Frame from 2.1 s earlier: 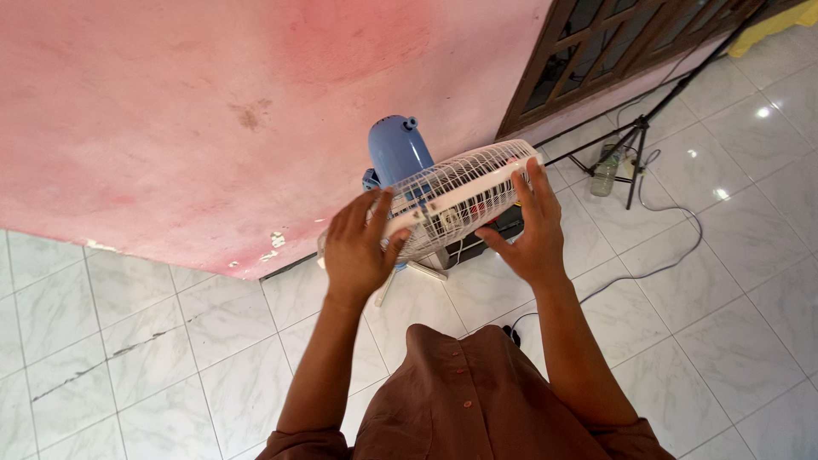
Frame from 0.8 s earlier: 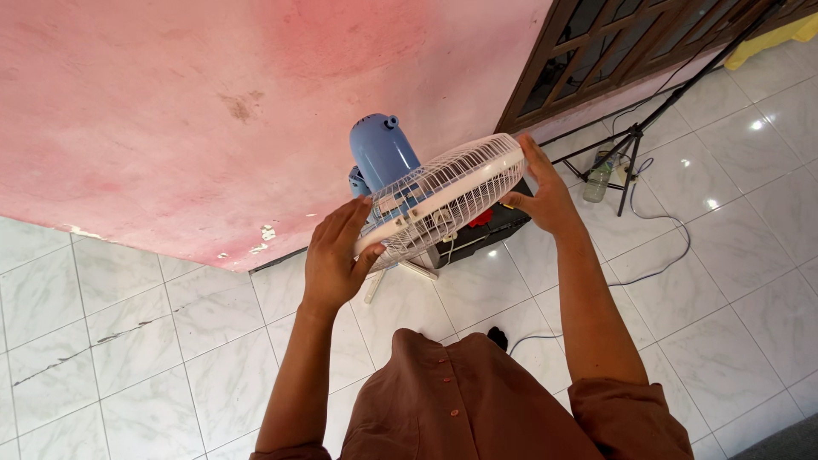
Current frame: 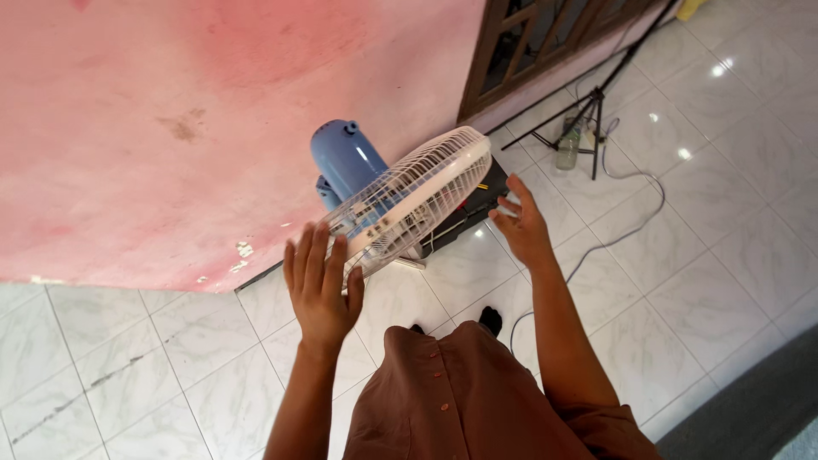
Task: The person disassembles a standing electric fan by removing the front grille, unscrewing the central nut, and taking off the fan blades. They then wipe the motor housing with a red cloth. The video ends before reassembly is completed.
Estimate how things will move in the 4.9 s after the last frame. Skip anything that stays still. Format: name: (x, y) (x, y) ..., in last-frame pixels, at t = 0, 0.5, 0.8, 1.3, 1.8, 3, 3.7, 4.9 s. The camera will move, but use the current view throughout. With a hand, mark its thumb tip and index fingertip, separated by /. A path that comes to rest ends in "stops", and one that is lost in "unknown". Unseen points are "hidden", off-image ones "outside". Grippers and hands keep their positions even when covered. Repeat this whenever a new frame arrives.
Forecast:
white two-socket power strip: (427, 222) (427, 222) hidden hidden hidden (451, 219) (406, 219) (443, 182)
fan plug with grey cord: (431, 228) (431, 228) hidden hidden hidden (522, 190) (450, 183) (465, 164)
left hand: (353, 265)/(341, 240) (440, 300)/(438, 282) (449, 274)/(443, 265) (428, 277)/(423, 266) (424, 256)/(419, 256) (450, 215)/(444, 218) (403, 216)/(404, 219) (470, 229)/(464, 223)
right hand: (491, 214)/(512, 178) (525, 265)/(526, 254) (514, 274)/(516, 267) (417, 238)/(418, 220) (437, 237)/(438, 231) (522, 193)/(519, 196) (457, 201)/(452, 198) (511, 190)/(508, 190)

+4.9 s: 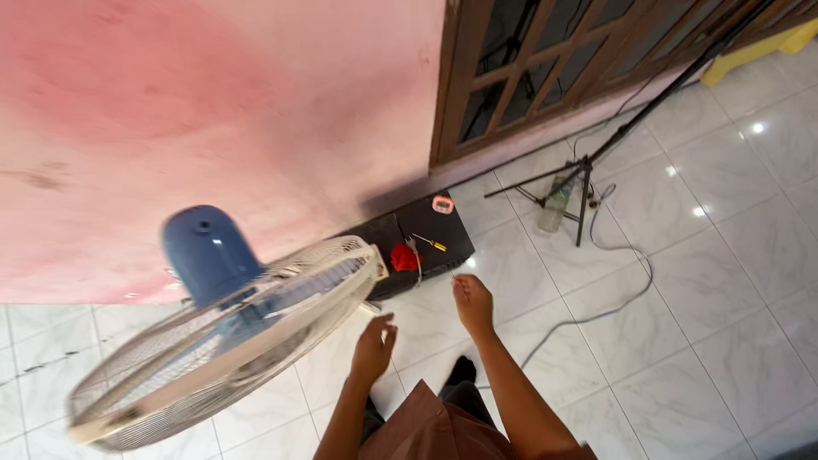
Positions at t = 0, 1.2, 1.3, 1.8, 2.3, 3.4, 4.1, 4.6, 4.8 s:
blue and white standing fan: (233, 304) (289, 261) (289, 265) (284, 267) (283, 268) (276, 270) stops
white wire front grille: (256, 360) (327, 299) (328, 299) (329, 303) (330, 305) (325, 307) (327, 303) (324, 303) (322, 310)
left hand: (393, 325)/(391, 314) (193, 365)/(170, 339) (198, 367)/(175, 342) (182, 371)/(180, 345) (187, 354)/(179, 348) (188, 374)/(173, 358) (201, 366)/(175, 334) (197, 363)/(188, 341) (198, 361)/(188, 343)
right hand: (455, 285)/(454, 282) (275, 353)/(295, 325) (270, 350)/(295, 321) (271, 354)/(292, 333) (269, 358)/(289, 340) (263, 359)/(281, 342) (263, 357)/(279, 338) (261, 358)/(281, 338) (264, 366)/(282, 352)

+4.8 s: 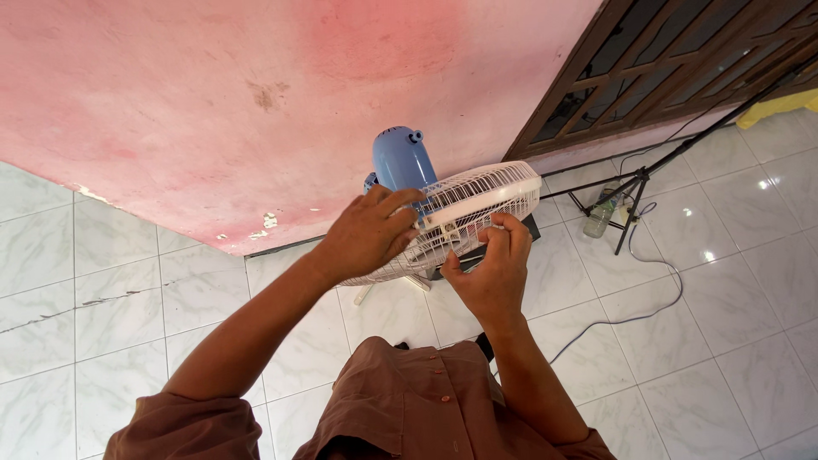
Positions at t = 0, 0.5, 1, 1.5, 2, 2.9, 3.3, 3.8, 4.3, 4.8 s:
blue and white standing fan: (415, 199) (415, 197) (414, 199) (418, 193) (408, 214) stops
white wire front grille: (441, 243) (436, 260) (447, 290) (526, 304) (565, 293) (559, 252) (552, 251) (579, 215) (585, 165) (549, 176)
left hand: (416, 239)/(410, 225) (416, 232)/(408, 215) (408, 231)/(403, 207) (386, 229)/(380, 190) (413, 300)/(414, 283) (562, 312)/(556, 310) (530, 302)/(525, 288) (494, 285)/(482, 283) (497, 260)/(480, 261) (471, 239)/(451, 236)
right hand: (452, 254)/(482, 237) (463, 270)/(492, 253) (496, 300)/(520, 277) (573, 314)/(602, 305) (601, 291)/(632, 286) (615, 273)/(627, 276) (604, 279)/(620, 270) (623, 245)/(632, 240) (634, 198)/(637, 187) (604, 209)/(605, 199)

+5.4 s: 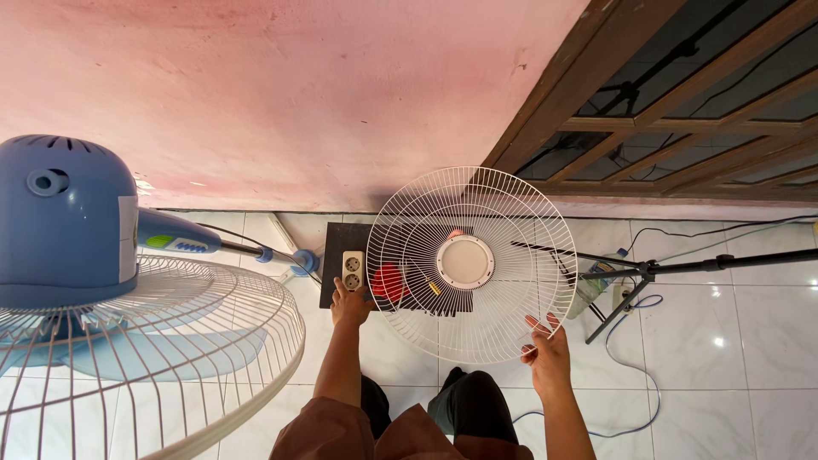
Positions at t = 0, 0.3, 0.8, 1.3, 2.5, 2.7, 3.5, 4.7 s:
white wire front grille: (469, 263) (469, 262) (384, 263) (365, 266) stops
white two-socket power strip: (353, 271) (347, 273) (286, 351) (293, 367) (328, 450) outside (262, 456) outside
left hand: (374, 303)/(365, 285) (368, 306)/(363, 289) (315, 362)/(298, 351) (320, 389)/(308, 375) outside/(343, 447) outside (221, 419)/(230, 400) (253, 391)/(263, 377)
right hand: (536, 334)/(547, 314) (538, 331)/(549, 311) (445, 302)/(454, 284) (421, 298)/(426, 287) (376, 377)/(382, 373) (372, 408)/(379, 401) (322, 409)/(341, 405) (370, 324)/(384, 316)

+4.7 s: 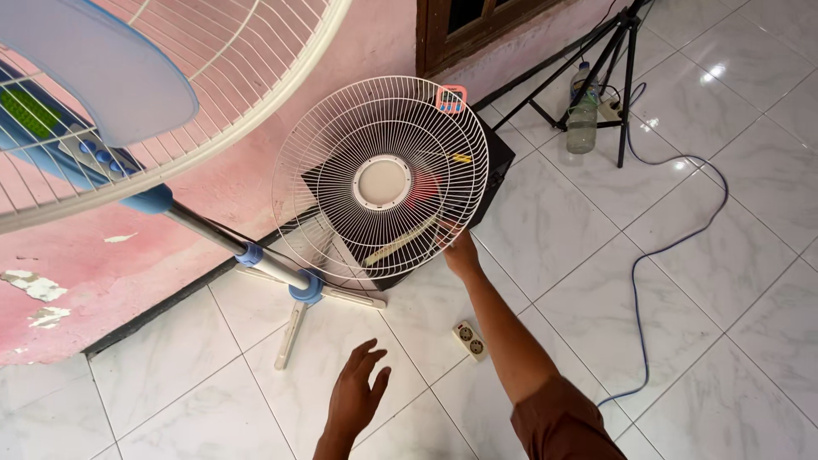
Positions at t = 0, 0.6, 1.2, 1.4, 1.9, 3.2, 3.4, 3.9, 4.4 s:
blue and white standing fan: (109, 141) (109, 141) (109, 141) (109, 141) (109, 141) outside outside outside hidden
fan plug with grey cord: (437, 211) (487, 221) (451, 300) (446, 295) (455, 272) stops
left hand: (386, 373)/(383, 354) (394, 373)/(391, 353) (392, 367)/(388, 352) (385, 378)/(382, 363) outside unknown
right hand: (436, 239)/(441, 222) (460, 295)/(459, 283) (432, 308)/(428, 305) (448, 315)/(443, 312) (577, 100)/(561, 81) outside outside unknown

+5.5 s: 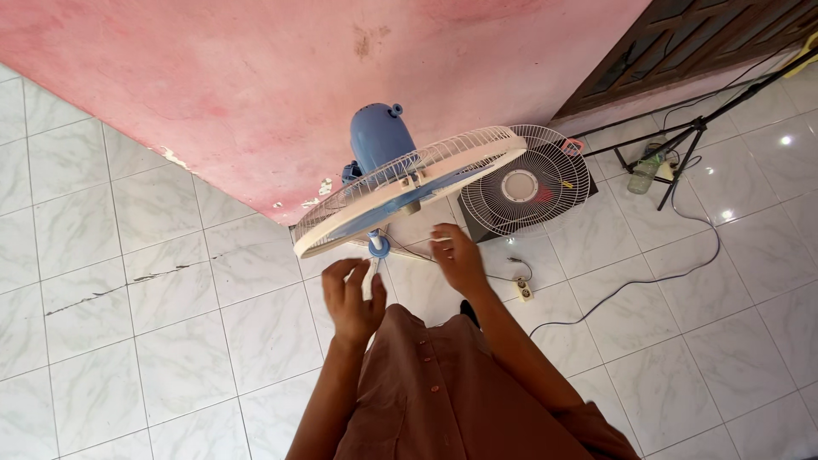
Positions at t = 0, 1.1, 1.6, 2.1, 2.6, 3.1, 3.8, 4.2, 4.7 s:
left hand: (377, 271)/(365, 259) (345, 228)/(346, 219) (346, 229)/(350, 223) (340, 233)/(347, 223) (342, 234)/(347, 229) (344, 235)/(349, 228) (347, 236)/(351, 228) stops
right hand: (434, 247)/(436, 230) (405, 208)/(405, 215) (403, 209)/(418, 203) (428, 198)/(412, 215) (416, 230)/(432, 208) (407, 224)/(429, 201) (430, 203)/(423, 204) (415, 205)/(421, 204) (408, 203)/(428, 195)

